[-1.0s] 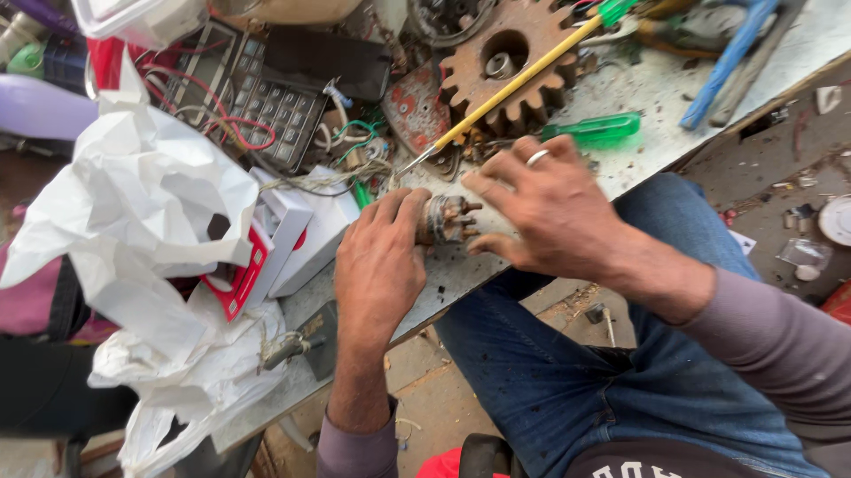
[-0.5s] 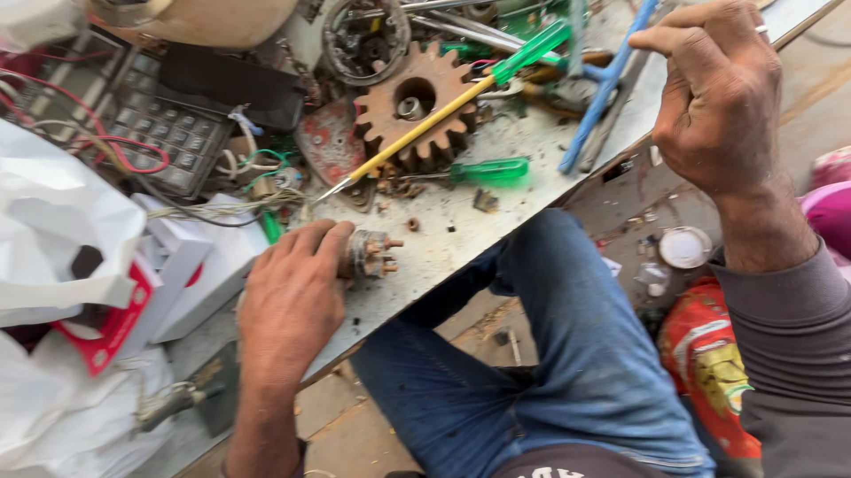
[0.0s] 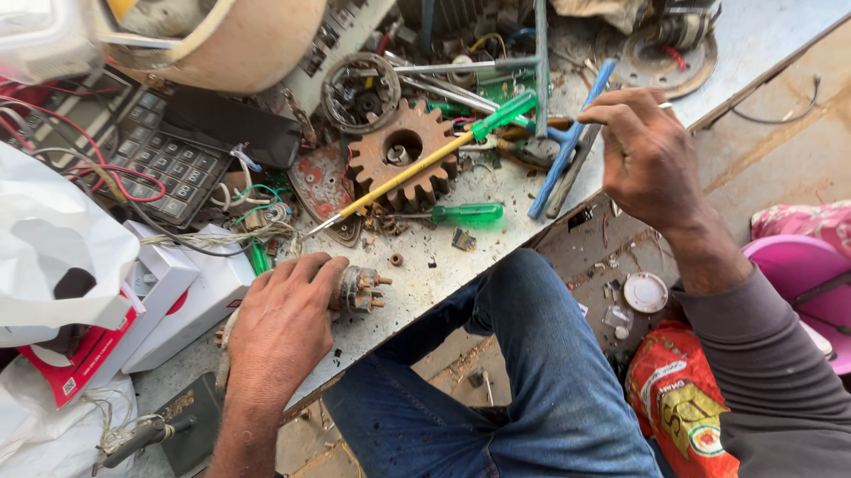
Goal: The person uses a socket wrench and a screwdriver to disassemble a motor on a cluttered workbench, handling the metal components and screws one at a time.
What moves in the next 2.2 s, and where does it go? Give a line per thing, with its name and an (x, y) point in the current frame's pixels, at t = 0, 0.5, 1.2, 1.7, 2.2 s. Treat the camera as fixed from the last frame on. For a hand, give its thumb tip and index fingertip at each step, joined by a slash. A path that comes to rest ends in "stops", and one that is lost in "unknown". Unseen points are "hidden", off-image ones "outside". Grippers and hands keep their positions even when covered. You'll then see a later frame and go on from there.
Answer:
T-handle socket wrench with grey-green handle: (537, 62) (525, 68) (534, 84) stops
right hand: (601, 121)/(587, 119) (521, 69)/(520, 48) (533, 82)/(543, 79) (642, 82)/(637, 82) (597, 113)/(601, 80)

